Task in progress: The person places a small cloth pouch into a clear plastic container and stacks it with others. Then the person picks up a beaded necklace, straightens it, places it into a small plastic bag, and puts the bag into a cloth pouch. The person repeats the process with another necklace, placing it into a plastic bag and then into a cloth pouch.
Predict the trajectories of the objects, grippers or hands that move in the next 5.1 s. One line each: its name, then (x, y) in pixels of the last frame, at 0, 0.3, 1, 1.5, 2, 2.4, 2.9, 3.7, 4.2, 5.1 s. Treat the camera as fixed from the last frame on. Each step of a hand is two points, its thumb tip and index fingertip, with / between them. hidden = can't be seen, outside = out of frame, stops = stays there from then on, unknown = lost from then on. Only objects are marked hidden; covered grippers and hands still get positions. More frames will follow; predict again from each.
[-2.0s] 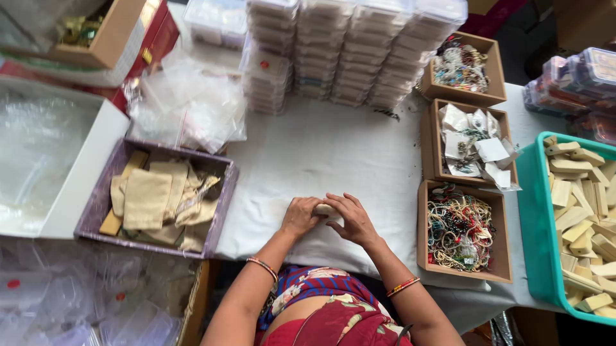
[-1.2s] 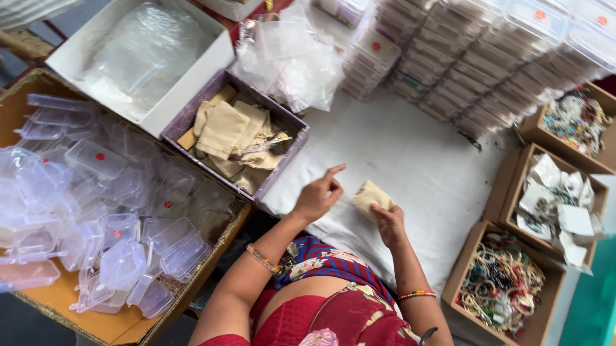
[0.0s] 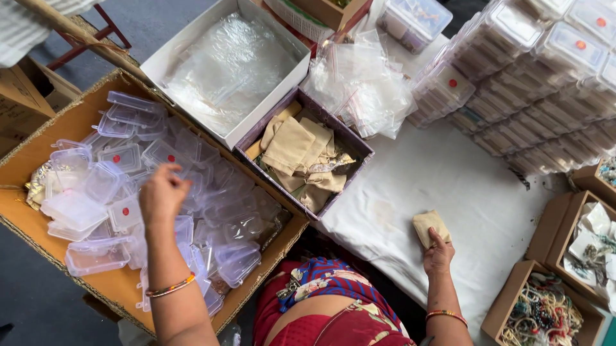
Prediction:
small beige cloth pouch: (430, 228) (431, 230) (448, 247) (433, 216) (409, 208) (403, 208) (397, 209) (400, 219) (413, 213) (427, 201)
clear plastic hinged container: hidden (132, 165) (415, 199) (408, 195) (412, 195) (405, 199) (402, 205) (404, 210) (417, 207) (431, 197)
left hand: (189, 182)/(178, 169) (130, 177)/(116, 162) (402, 230)/(438, 239) (401, 215)/(398, 196) (397, 220)/(400, 189) (389, 218)/(400, 185) (397, 215)/(394, 200) (394, 209)/(390, 208) (410, 199)/(405, 193) (424, 199)/(421, 188)
right hand: (433, 227)/(437, 223) (434, 230)/(440, 228) (451, 253)/(453, 243) (432, 227)/(437, 212) (406, 216)/(413, 204) (402, 216)/(410, 205) (407, 209)/(404, 210) (413, 215)/(410, 215) (423, 211)/(438, 214) (433, 203)/(440, 198)

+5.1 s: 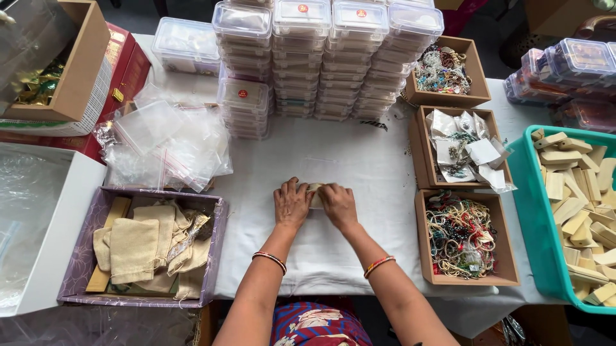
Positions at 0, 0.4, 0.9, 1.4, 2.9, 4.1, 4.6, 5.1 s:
left hand: (312, 193)/(305, 185) (309, 197)/(305, 185) (307, 200)/(305, 186) (306, 213)/(312, 196) (303, 184)/(314, 170) stops
right hand: (319, 194)/(321, 185) (316, 194)/(323, 186) (321, 197)/(320, 165) (330, 218)/(319, 196) (327, 184)/(328, 168) (329, 182)/(330, 173) (329, 180)/(328, 170) (331, 183)/(337, 166)

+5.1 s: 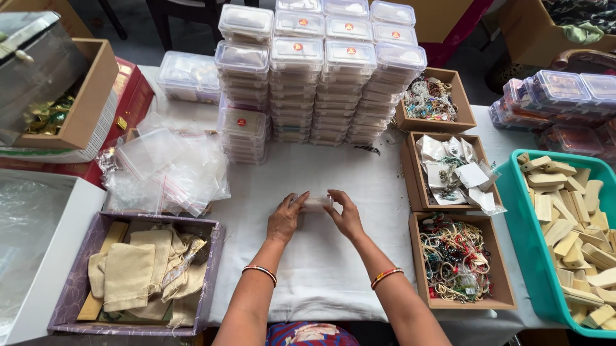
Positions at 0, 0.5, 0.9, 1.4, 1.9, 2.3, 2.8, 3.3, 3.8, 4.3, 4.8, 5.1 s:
clear plastic hinged container: (316, 204) (318, 203) (317, 201) (318, 200) (270, 141) (242, 120) (243, 117) (236, 108) stops
left hand: (299, 207)/(307, 192) (313, 208)/(314, 193) (313, 204)/(313, 192) (311, 206)/(313, 194) (269, 151)/(266, 146) (235, 136)/(236, 123) (243, 133)/(240, 118) (289, 212)/(286, 196) (270, 217)/(263, 206) stops
right hand: (326, 206)/(332, 188) (324, 208)/(325, 196) (324, 205)/(322, 194) (323, 199)/(322, 188) (345, 204)/(344, 198) (344, 204)/(343, 199) (338, 207)/(337, 202) (381, 210)/(381, 204) (439, 246)/(442, 242) (467, 211)/(467, 214) (454, 241)/(459, 237) (441, 258)/(446, 256)

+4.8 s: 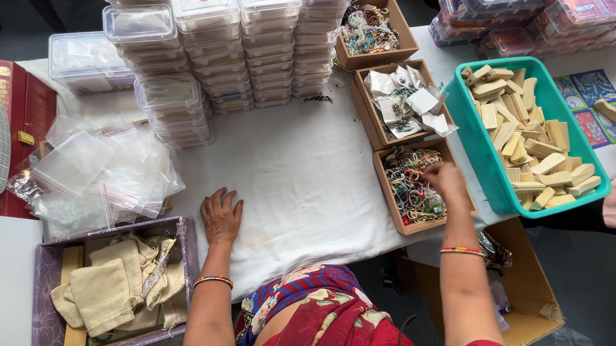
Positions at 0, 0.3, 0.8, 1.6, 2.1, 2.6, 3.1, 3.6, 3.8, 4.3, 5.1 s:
pale beaded necklace: hidden hidden hidden hidden hidden hidden (447, 182) (348, 154) (271, 191) (265, 187) (284, 146)
left hand: (242, 201)/(232, 192) (241, 201)/(232, 192) (241, 201)/(233, 192) (242, 202)/(233, 193) (242, 202)/(234, 193) (243, 202)/(235, 192) (242, 202)/(234, 194) (242, 201)/(234, 192) (243, 200)/(234, 191) (249, 189)/(242, 188) (240, 126)/(238, 123)
right hand: (424, 175)/(429, 171) (416, 194)/(420, 191) (423, 196)/(422, 190) (473, 188)/(477, 177) (452, 184)/(455, 180) (449, 167)/(451, 158) (460, 180)/(470, 177) (381, 131)/(380, 130) (356, 158)/(358, 145) (422, 147)/(425, 140) (330, 158)/(325, 156)

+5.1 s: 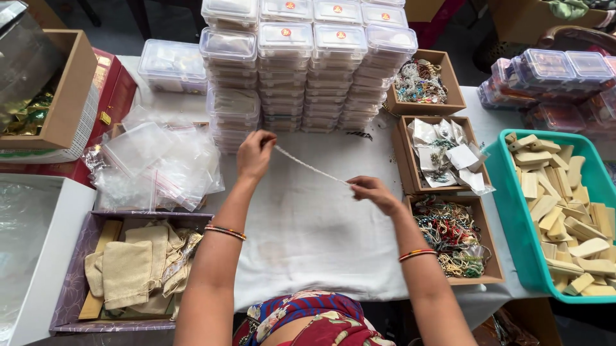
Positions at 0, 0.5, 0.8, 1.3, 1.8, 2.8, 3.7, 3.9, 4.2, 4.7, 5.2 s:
pale beaded necklace: (310, 166) (304, 185) (308, 185) (308, 182) (309, 182) (310, 180) (311, 179) (315, 179) (317, 180) (315, 177) (322, 184)
left hand: (274, 140)/(273, 137) (269, 196)/(252, 175) (273, 200)/(250, 178) (274, 197)/(252, 176) (269, 196)/(254, 177) (267, 197)/(253, 176) (268, 197)/(256, 178) (269, 196)/(257, 176) (270, 194)/(258, 174) (273, 195)/(263, 171) (271, 193)/(264, 182)
right hand: (350, 187)/(346, 183) (317, 187)/(324, 166) (288, 212)/(290, 184) (330, 175)/(347, 157) (341, 187)/(354, 165) (286, 203)/(289, 177) (273, 250)/(267, 236) (286, 201)/(290, 175) (362, 191)/(372, 170) (332, 190)/(341, 169) (384, 182)/(384, 184)

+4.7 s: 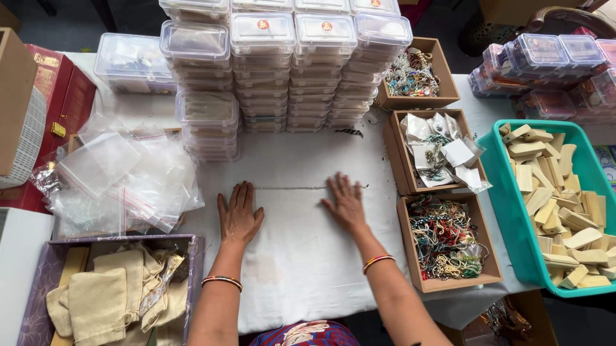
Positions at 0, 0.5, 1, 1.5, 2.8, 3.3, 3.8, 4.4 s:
pale beaded necklace: (304, 187) (312, 193) (302, 187) (307, 197) (305, 196) (309, 192) (307, 209) (319, 203)
left hand: (260, 209)/(249, 184) (258, 207)/(250, 195) (256, 221)/(243, 198) (240, 211)/(243, 203) (265, 217)/(251, 196) (263, 211)/(249, 194) (266, 221)/(253, 199) (270, 220)/(265, 212)
right hand: (322, 199)/(330, 176) (374, 187)/(375, 189) (283, 219)/(284, 190) (368, 187)/(371, 185) (306, 216)/(310, 188) (350, 189)/(366, 171) (339, 195)/(348, 174) (286, 213)/(284, 210)

